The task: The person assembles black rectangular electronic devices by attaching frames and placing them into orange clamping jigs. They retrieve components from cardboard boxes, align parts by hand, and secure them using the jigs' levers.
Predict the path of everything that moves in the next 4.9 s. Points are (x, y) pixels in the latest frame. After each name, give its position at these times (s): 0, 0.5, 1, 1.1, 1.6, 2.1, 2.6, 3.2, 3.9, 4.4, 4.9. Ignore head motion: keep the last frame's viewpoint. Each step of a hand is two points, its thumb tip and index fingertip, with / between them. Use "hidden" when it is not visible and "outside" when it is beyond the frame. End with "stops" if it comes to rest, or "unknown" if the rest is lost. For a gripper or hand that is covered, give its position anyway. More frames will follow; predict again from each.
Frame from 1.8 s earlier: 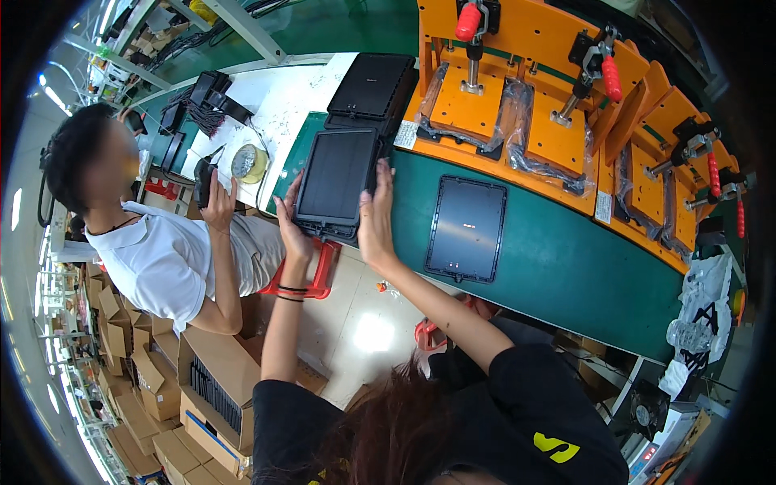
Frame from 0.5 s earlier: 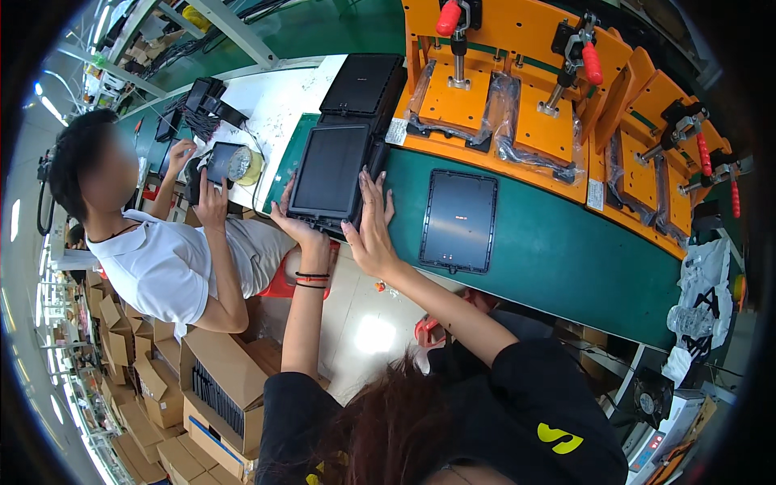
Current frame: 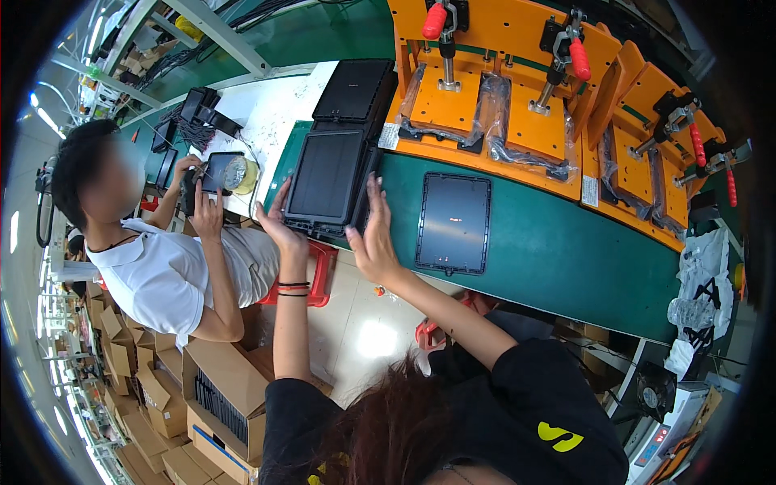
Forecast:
black framed panel: (453, 223) (453, 223) (453, 223) (453, 223) (453, 223) (477, 239) (545, 267) (578, 265) (616, 286) (651, 274) (651, 274)
red-handled toggle clamp lever: (697, 145) (697, 145) (697, 145) (697, 145) (697, 145) (697, 145) (697, 145) (697, 145) (697, 145) (683, 130) (689, 102)
left hand: (258, 200)/(290, 177) (291, 161)/(307, 151) (273, 170)/(301, 155) (270, 172)/(300, 158) (304, 238)/(309, 208) (430, 238)/(439, 225) (479, 271)/(517, 254) (520, 276)/(555, 256) (638, 237)/(626, 225) (688, 153)/(711, 162) unknown
right hand: (349, 227)/(375, 184) (356, 177)/(373, 152) (348, 189)/(369, 154) unknown

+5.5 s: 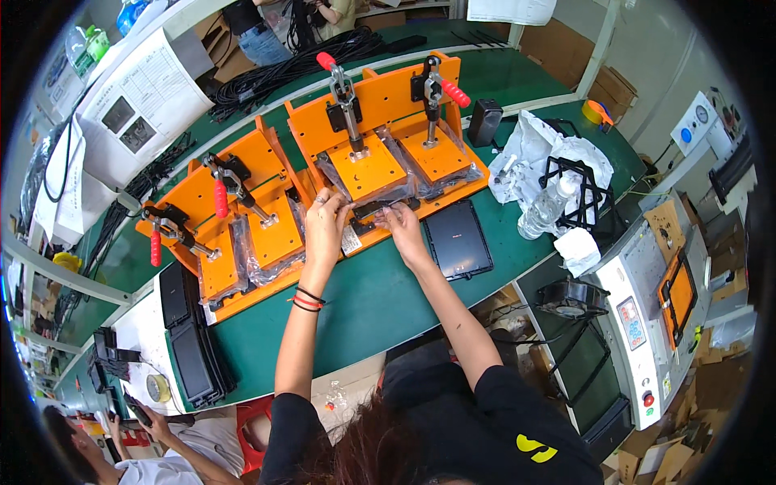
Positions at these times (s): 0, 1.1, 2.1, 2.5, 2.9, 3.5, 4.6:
black framed panel: (380, 207) (410, 298) (372, 327) (372, 327) (372, 327) (372, 327) (208, 364)
clear plastic sheet: (370, 201) (380, 217) (370, 283) (392, 259) (378, 203) (377, 193) (364, 209)
left hand: (347, 207)/(341, 204) (322, 217)/(341, 221) (324, 274)/(308, 253) (354, 262)/(355, 241) (345, 198)/(337, 175) (333, 176)/(318, 158) (213, 388)/(197, 368)
right hand: (382, 207)/(378, 206) (429, 326)/(424, 328) (408, 270)/(400, 243) (412, 233)/(407, 231) (403, 179)/(395, 159) (395, 147)/(383, 127) (278, 379)/(270, 339)

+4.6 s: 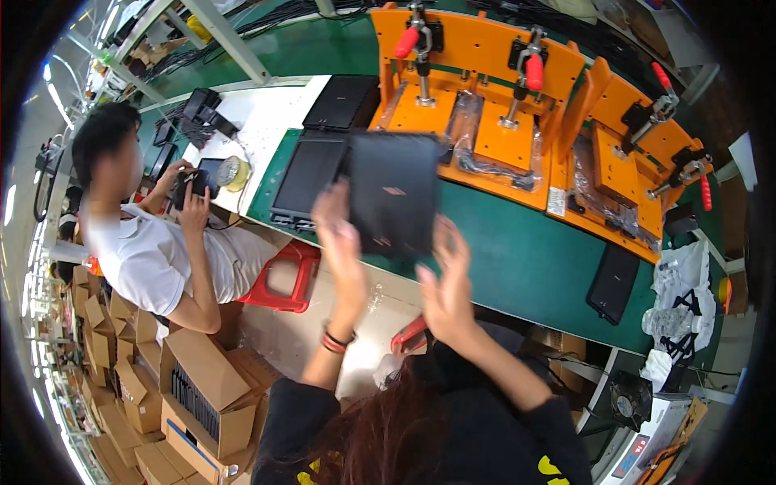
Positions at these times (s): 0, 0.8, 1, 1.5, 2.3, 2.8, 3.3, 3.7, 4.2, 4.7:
black framed panel: (612, 283) (612, 283) (612, 283) (599, 298) (594, 254) (592, 204) (598, 204) (608, 206) stops
black framed panel: (393, 196) (305, 170) stops
clear plastic sheet: (600, 194) (600, 194) (600, 194) (600, 194) (608, 202) (600, 203) (602, 202) (613, 210) (605, 210) (601, 206)
left hand: (344, 220)/(332, 185) (241, 184)/(238, 172) (336, 217)/(322, 192) (559, 150)/(556, 167) (571, 126)/(599, 155) (580, 120)/(601, 142) (587, 123)/(599, 135) (536, 236)/(534, 212) (580, 190)/(573, 174) (580, 168)/(574, 154)
right hand: (422, 266)/(450, 222) (337, 232)/(361, 185) (531, 285)/(558, 271) (573, 335)/(582, 328) (582, 293)/(586, 283) (580, 219)/(579, 215) (585, 220)/(582, 216) (695, 106)/(696, 99) (656, 203)/(660, 202) (632, 192)/(632, 187)

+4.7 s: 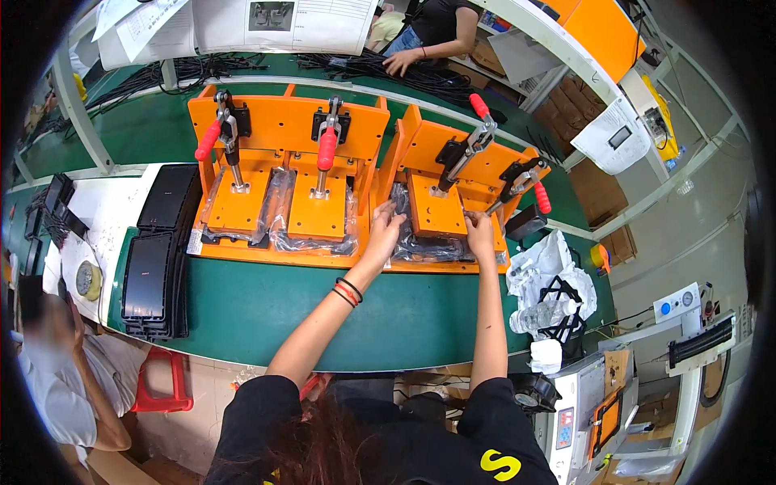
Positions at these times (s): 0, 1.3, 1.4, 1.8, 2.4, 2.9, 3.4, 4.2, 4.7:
red-handled toggle clamp lever: (479, 105) (479, 105) (512, 122) (488, 182) stops
black rectangular plastic frame: (606, 422) (606, 422) (606, 422) (606, 422) (606, 422) (606, 422) (607, 399) (582, 433) (561, 338)
left hand: (401, 216)/(396, 203) (371, 292)/(360, 270) (362, 291)/(352, 273) (354, 288)/(352, 277) (379, 308)/(375, 292) (561, 408)/(572, 390) (626, 372)/(623, 364) (574, 395)/(580, 388) (523, 306)/(539, 289)
right hand: (465, 217)/(464, 212) (578, 58)/(557, 61) (574, 46)/(561, 49) (564, 47)/(551, 25) (534, 252)/(569, 217) outside unknown

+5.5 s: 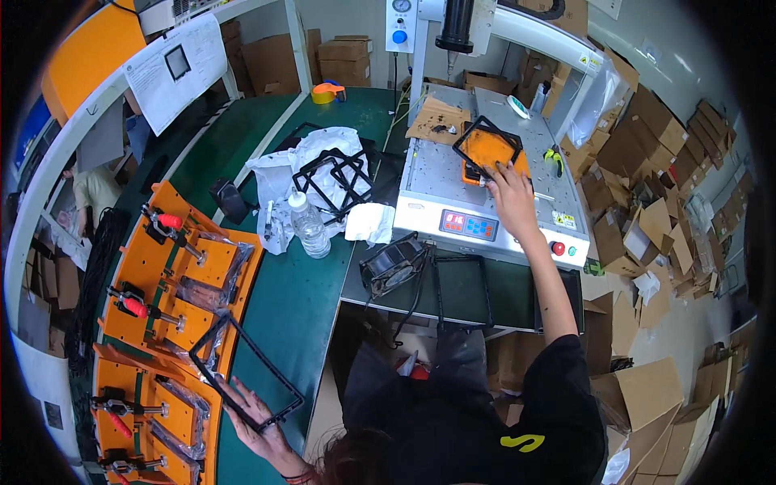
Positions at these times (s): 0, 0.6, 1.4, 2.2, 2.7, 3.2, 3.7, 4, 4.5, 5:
black rectangular plastic frame: (246, 372) (306, 323) (291, 330) (292, 330) (267, 393) (274, 383) stops
left hand: (226, 408)/(216, 381) (266, 356)/(268, 325) (261, 361)/(258, 330) (261, 357)/(261, 329) (238, 414)/(226, 404) (260, 359)/(241, 348) (397, 343)/(383, 319) (331, 362)/(280, 357) (224, 412)/(194, 424) (231, 418)/(210, 420)
right hand: (492, 184)/(494, 167) (505, 177)/(501, 165) (547, 204)/(557, 186) (565, 250)/(588, 239) (506, 199)/(528, 172) (539, 322)/(570, 294) (542, 321)/(575, 297) (550, 316)/(579, 296) (328, 416)/(309, 403) (310, 426)/(291, 419)

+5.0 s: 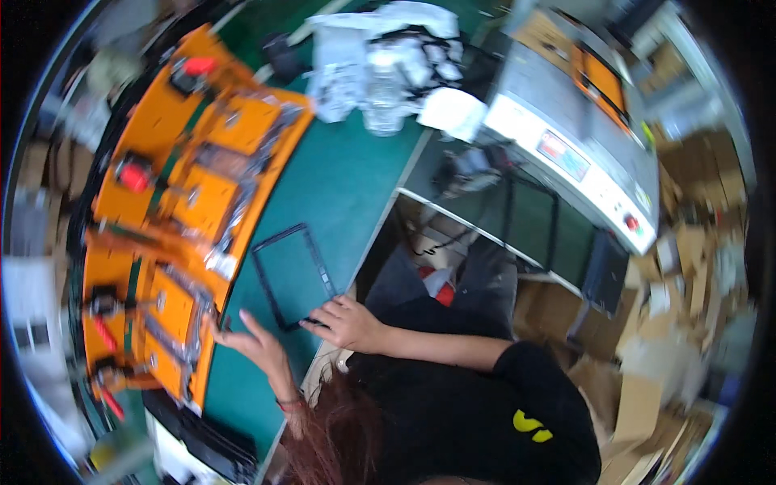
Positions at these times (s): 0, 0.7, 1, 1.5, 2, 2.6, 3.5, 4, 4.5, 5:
black rectangular plastic frame: (296, 276) (320, 295) (350, 242) (490, 227) (505, 236) (511, 227) (523, 243) (462, 271) (343, 332) (248, 349)
flat black panel with small label: (606, 274) (606, 274) (606, 274) (623, 287) (530, 230) (521, 231) (521, 243) (461, 271) (343, 330) (248, 350)
left hand: (237, 314)/(211, 315) (287, 330)/(336, 262) (325, 271)/(386, 193) (509, 256)/(523, 182) (529, 241)/(543, 184) (497, 243)/(539, 181) (498, 265)/(543, 200) (429, 298)/(480, 200) (300, 402)/(314, 273) (225, 402)/(213, 314)
right hand: (326, 332)/(306, 321) (363, 363)/(347, 350) (582, 299)/(620, 286) (612, 330)/(628, 308) (531, 321)/(573, 271) (517, 320)/(560, 269) (513, 304)/(529, 265) (532, 305)/(541, 261) (369, 313)/(349, 269) (325, 343)/(295, 304)

